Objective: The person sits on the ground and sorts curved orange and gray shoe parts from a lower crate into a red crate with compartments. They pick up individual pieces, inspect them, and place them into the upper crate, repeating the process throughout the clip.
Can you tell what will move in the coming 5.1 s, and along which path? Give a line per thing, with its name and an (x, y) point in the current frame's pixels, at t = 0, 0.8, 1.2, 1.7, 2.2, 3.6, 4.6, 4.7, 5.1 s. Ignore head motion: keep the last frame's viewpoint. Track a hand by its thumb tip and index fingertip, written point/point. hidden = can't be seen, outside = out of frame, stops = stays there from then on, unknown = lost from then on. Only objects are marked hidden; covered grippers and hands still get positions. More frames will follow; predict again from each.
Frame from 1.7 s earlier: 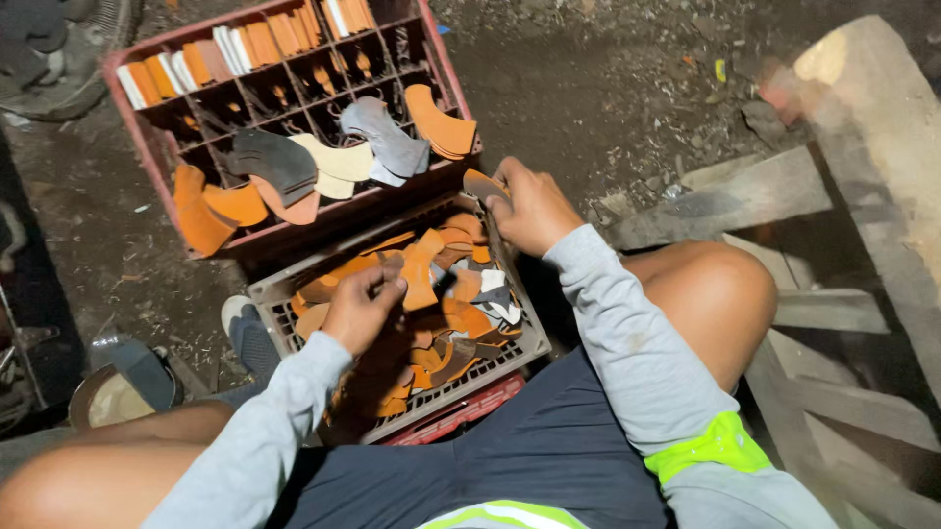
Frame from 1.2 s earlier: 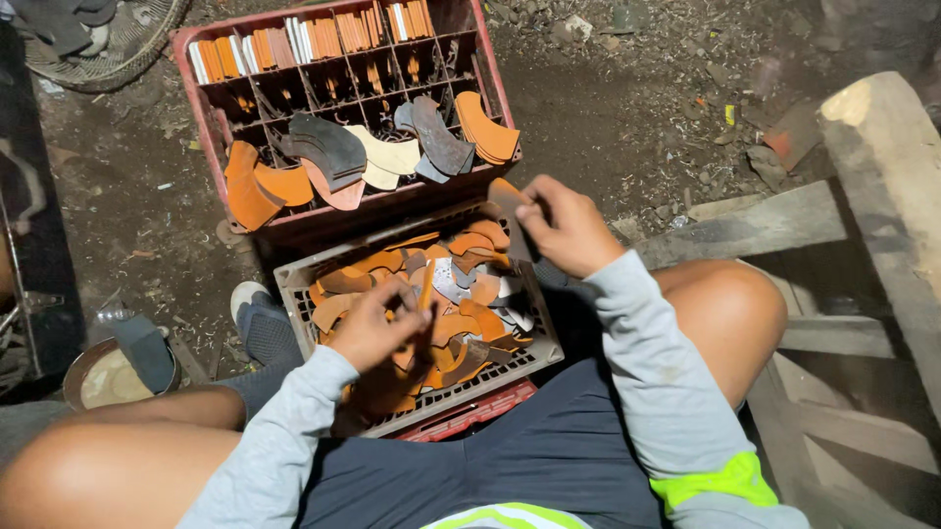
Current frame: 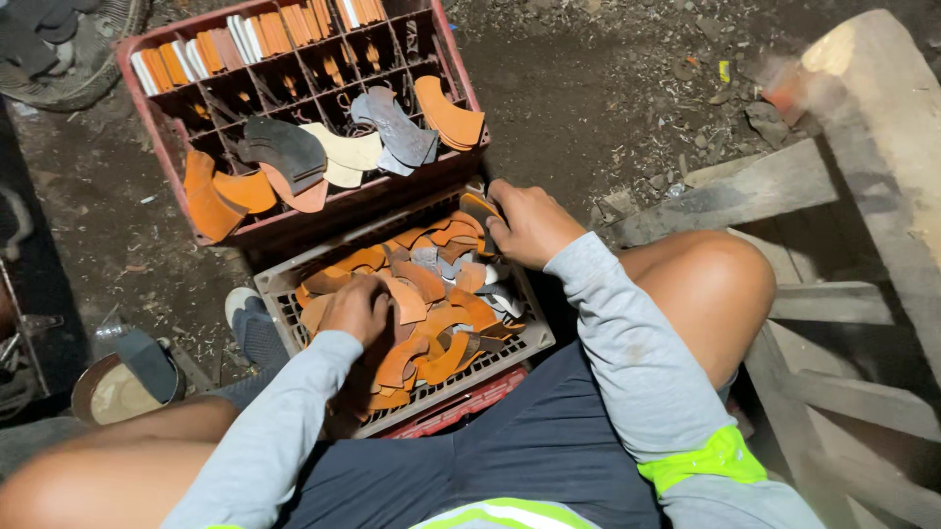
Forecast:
curved brown and orange piece: (478, 207) (442, 256) (437, 258) (395, 291) (375, 288) (377, 273) (450, 115) stops
left hand: (382, 301)/(381, 285) (408, 293)/(382, 254) (395, 284)/(382, 264) (361, 277)/(373, 272) (333, 274)/(354, 251) (307, 257)/(334, 234) (334, 269)/(354, 260) (338, 269)/(358, 261) (333, 268)/(348, 258)
right hand: (489, 220)/(496, 203) (457, 264)/(452, 248) (450, 258)/(449, 247) (402, 298)/(403, 284) (370, 345)/(384, 291) (390, 310)/(392, 288) (458, 151)/(463, 130) (457, 150)/(462, 129) (464, 141)/(467, 107)

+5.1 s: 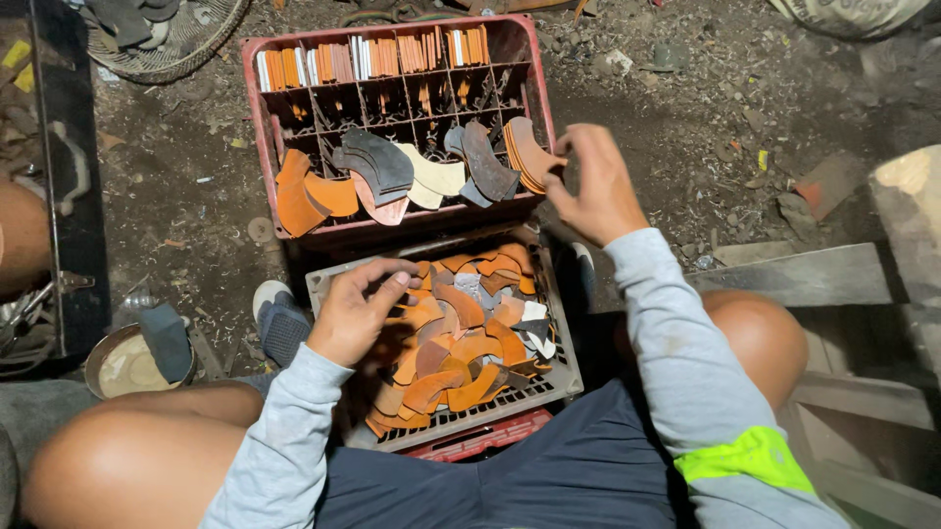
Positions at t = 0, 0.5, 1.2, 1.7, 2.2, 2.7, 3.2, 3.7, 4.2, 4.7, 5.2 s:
curved dark-backed orange piece: hidden hidden (563, 277) (592, 246) (581, 255) (538, 255) (506, 256) (501, 258) (498, 278) (476, 311) (459, 331)
curved gray and orange piece: hidden hidden hidden hidden hidden (424, 347) (432, 330) (423, 326) (414, 311) (411, 309) (426, 328)
left hand: (404, 277)/(416, 269) (457, 287)/(455, 278) (543, 327)/(549, 325) (472, 271)/(458, 262) (463, 278)/(449, 265) (417, 352)/(411, 336) (433, 341)/(433, 326) (425, 341)/(422, 336) (418, 321)/(414, 315) (413, 307)/(411, 296) (424, 312)/(424, 310)
right hand: (550, 178)/(564, 148) (614, 223)/(625, 213) (569, 297)/(559, 274) (595, 265)/(599, 242) (584, 276)/(585, 251) (534, 280)/(533, 269) (493, 291)/(480, 287) (501, 293)/(484, 286) (493, 294)/(505, 272) (492, 313)/(479, 302) (476, 315)/(465, 310)

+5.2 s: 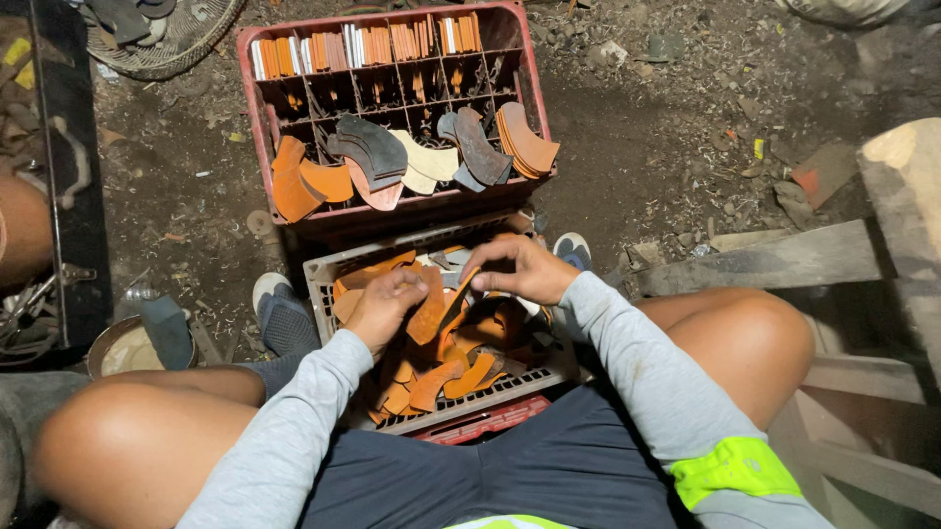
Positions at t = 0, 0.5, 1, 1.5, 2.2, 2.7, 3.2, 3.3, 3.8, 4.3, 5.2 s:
curved dark-backed orange piece: (457, 301) (461, 304) (432, 263) (408, 279) hidden hidden hidden hidden hidden hidden hidden
curved gray and orange piece: (426, 306) (449, 313) (429, 269) (405, 282) (389, 277) (361, 278) (361, 271) (368, 277) (379, 278) (369, 268) (399, 300)
curved dark gray pieces: (373, 148) (373, 148) (373, 148) (373, 148) (373, 148) (363, 127) (355, 129) (385, 175) (423, 205) (366, 141) (411, 270)
left hand: (424, 290)/(425, 289) (442, 301)/(451, 299) (426, 279)/(434, 260) (401, 261)/(394, 234) (353, 242)/(362, 230) (326, 234)/(356, 223) (335, 243)/(345, 214) (346, 248)/(354, 223) (387, 267)/(388, 236) (357, 245)/(372, 217) (378, 260)/(390, 249)
right hand: (473, 286)/(463, 282) (485, 289)/(468, 290) (441, 300)/(445, 278) (414, 324)/(421, 284) (377, 159)/(407, 124) (370, 147)/(395, 108) (370, 152)/(384, 121) (396, 195)/(409, 169) (438, 195)/(421, 193) (380, 142)/(392, 132) (416, 270)/(410, 257)

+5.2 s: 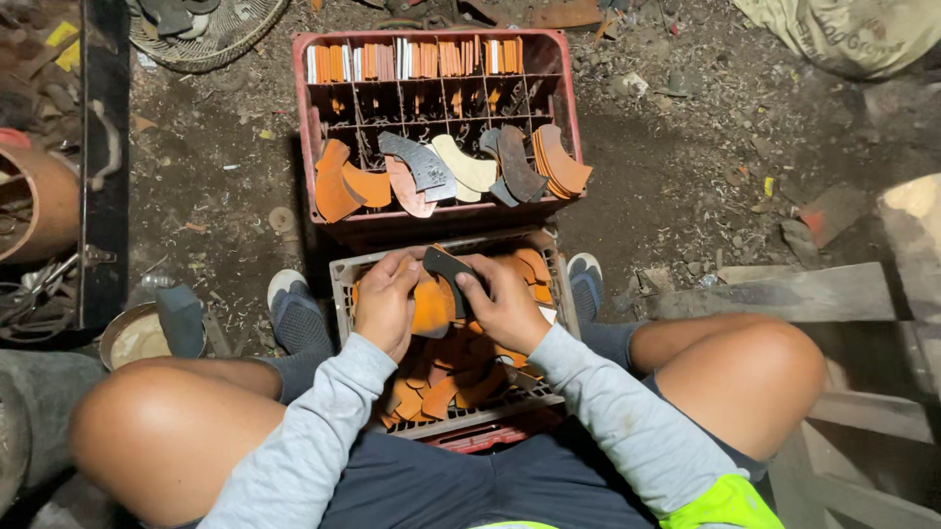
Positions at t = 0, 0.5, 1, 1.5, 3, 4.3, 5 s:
curved gray and orange piece: (429, 304) (434, 301) (434, 289) (426, 269) (380, 272) (417, 291) (416, 278)
curved dark gray pieces: (450, 276) (453, 269) (439, 292) (498, 228) (569, 161) stops
curved speckled gray piece: (415, 159) (415, 159) (415, 159) (415, 159) (407, 148) (423, 295) (421, 282)
left hand: (413, 263)/(425, 254) (429, 265)/(436, 274) (415, 249)/(429, 236) (427, 254)/(429, 234) (352, 231)/(366, 212) (396, 248)/(412, 243) (404, 251)/(410, 227)
right hand: (455, 277)/(449, 263) (464, 288)/(465, 266) (449, 318)/(460, 299) (506, 254)/(520, 230) (424, 156)/(440, 153) (427, 339)/(440, 314) (425, 322)/(437, 302)

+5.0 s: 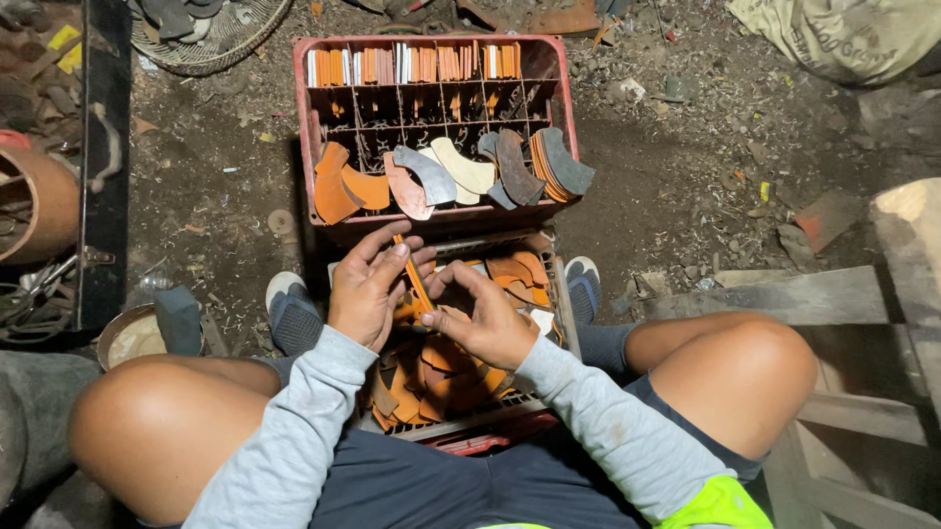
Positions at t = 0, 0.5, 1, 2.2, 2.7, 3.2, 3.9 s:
stack of curved orange pieces: (557, 166) (557, 166) (557, 166) (537, 201) (442, 307) (432, 306) (415, 291)
curved gray and orange piece: (413, 275) (438, 271) (568, 156) hidden hidden hidden hidden
curved speckled gray piece: (418, 278) (441, 274) (570, 156) hidden hidden hidden hidden
left hand: (401, 247)/(407, 224) (422, 255)/(423, 218) (441, 280)/(441, 258) (438, 260)/(442, 237) (425, 264)/(435, 270) (411, 257)/(420, 253) (375, 253)/(399, 255)
right hand: (422, 319)/(434, 298) (449, 305)/(464, 287) (572, 191)/(587, 170) (538, 245)/(551, 166) (438, 328)/(464, 243) (447, 308)/(447, 251) (423, 327)/(439, 266)

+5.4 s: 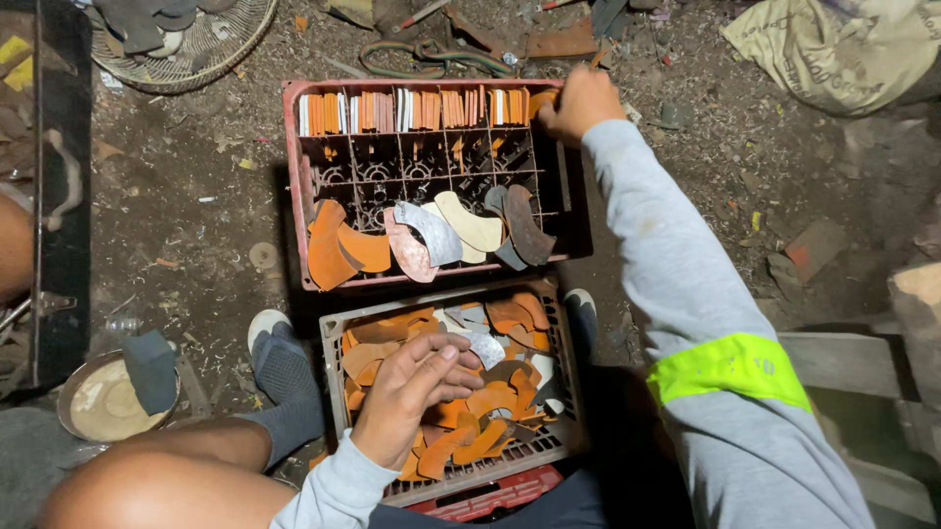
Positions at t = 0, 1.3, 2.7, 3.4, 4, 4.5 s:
curved light gray piece: (431, 232) (431, 232) (431, 232) (412, 220) (414, 310) (436, 339)
curved orange piece: hidden hidden hidden (391, 357) (385, 353) (440, 386)
left hand: (446, 352)/(467, 349) (478, 374)/(481, 362) (446, 394)/(433, 365) (373, 345)/(378, 316) (360, 337)/(368, 308) (436, 372)/(430, 332)
right hand: (545, 111)/(578, 85) (545, 89)/(554, 97) (492, 369)/(503, 358) (428, 282)/(454, 259) (424, 350)/(427, 330) (459, 436)/(458, 391)

